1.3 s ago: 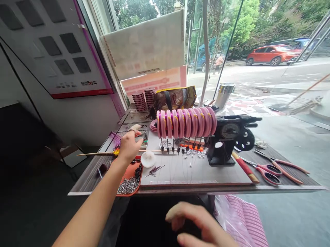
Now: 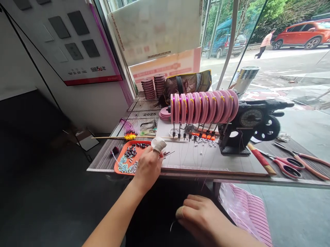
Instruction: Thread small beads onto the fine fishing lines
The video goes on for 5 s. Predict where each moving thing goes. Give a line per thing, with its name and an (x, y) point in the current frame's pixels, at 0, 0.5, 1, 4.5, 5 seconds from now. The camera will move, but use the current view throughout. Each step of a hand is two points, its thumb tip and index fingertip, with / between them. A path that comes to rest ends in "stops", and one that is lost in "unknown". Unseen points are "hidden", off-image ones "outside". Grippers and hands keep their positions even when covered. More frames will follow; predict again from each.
left hand: (159, 156)/(165, 150) (166, 206)/(154, 185) (165, 205)/(158, 190) (172, 165)/(176, 167) (169, 207)/(166, 199)
right hand: (181, 214)/(183, 226) (172, 211)/(169, 222) (171, 209)/(171, 221) unknown

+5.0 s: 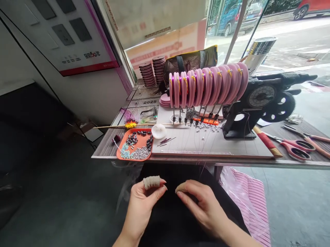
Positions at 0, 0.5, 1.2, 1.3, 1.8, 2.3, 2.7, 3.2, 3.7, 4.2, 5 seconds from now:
fine fishing line: (203, 172) (201, 178) (199, 178) (198, 179) (199, 177) (199, 177) (198, 177) (198, 177) (199, 177) (198, 177) hidden
thin dark tube: (164, 185) (170, 198) (171, 198) (171, 199) (173, 201) (172, 201) (172, 201) (172, 201) (170, 201) (169, 201) hidden
left hand: (168, 188)/(165, 181) (172, 199)/(169, 198) (174, 199)/(171, 196) (173, 199)/(171, 197) (173, 200)/(171, 201) (172, 201)/(171, 204) (172, 200)/(171, 202) (171, 200)/(171, 203) (169, 200)/(171, 207) (168, 200)/(171, 207) (168, 203)/(170, 211)
right hand: (179, 193)/(176, 201) (174, 199)/(173, 206) (177, 196)/(176, 203) (178, 196)/(176, 204) (177, 200)/(176, 208) (176, 201)/(176, 208) (177, 200)/(175, 209) (176, 200)/(175, 208) (175, 200)/(174, 208) (173, 202)/(173, 210) (172, 203)/(171, 212)

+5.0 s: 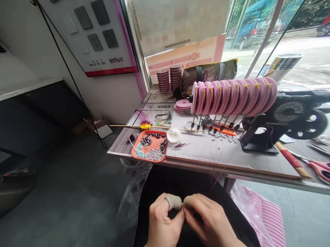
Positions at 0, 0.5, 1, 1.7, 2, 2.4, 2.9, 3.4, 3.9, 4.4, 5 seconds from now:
thin dark tube: hidden hidden hidden (184, 203) (184, 199) (186, 202) (186, 196) stops
left hand: (181, 205)/(184, 213) (178, 208)/(181, 217) (179, 208)/(183, 209) (182, 202)/(180, 189) (183, 206)/(183, 192) (184, 203)/(186, 194) (186, 197)/(184, 194) (184, 197)/(183, 196) (186, 197)/(184, 196) (185, 198)/(184, 198) (185, 199)/(185, 203)

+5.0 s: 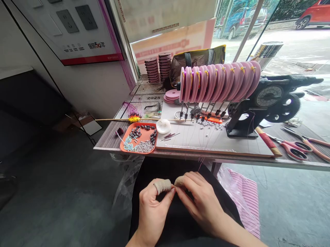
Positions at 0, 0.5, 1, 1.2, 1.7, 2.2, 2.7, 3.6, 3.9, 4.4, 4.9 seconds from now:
fine fishing line: (200, 167) (200, 167) (201, 168) (200, 168) hidden hidden hidden (201, 157) stops
thin dark tube: (174, 187) (174, 187) (174, 189) (174, 188) hidden hidden hidden (186, 178) (184, 180) (183, 180) (187, 172)
left hand: (174, 188)/(174, 192) (174, 188)/(174, 192) (173, 189)/(175, 193) (173, 190)/(174, 194) (175, 186)/(174, 190) (175, 185)/(174, 190) (176, 185)/(175, 188) (187, 179)/(185, 180) (185, 181)/(183, 180) (183, 182)/(184, 185) (183, 175)/(179, 169)
right hand: (179, 185)/(177, 191) (178, 185)/(178, 193) (178, 190)/(178, 197) (179, 189)/(179, 196) (214, 143)/(211, 140) (207, 132)/(205, 132) (210, 133)/(209, 136) (189, 177)/(190, 184) (187, 178)/(188, 185) (187, 179)/(189, 188) (195, 179)/(191, 182)

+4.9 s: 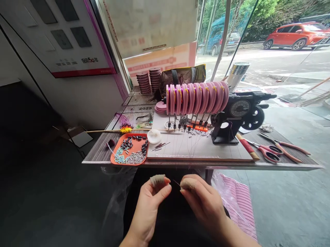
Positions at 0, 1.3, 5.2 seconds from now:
left hand: (173, 186)/(170, 180) (159, 159)/(161, 161) (154, 159)/(158, 154)
right hand: (184, 190)/(180, 193) (183, 179)/(182, 185) unknown

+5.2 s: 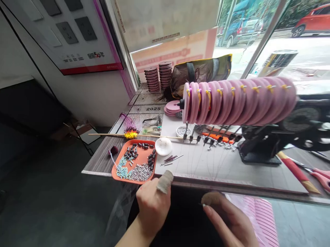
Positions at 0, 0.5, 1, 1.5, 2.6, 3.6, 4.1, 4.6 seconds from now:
left hand: (164, 179)/(170, 173) (162, 185)/(157, 178) (125, 217)/(119, 212) outside outside/(177, 245) outside outside outside

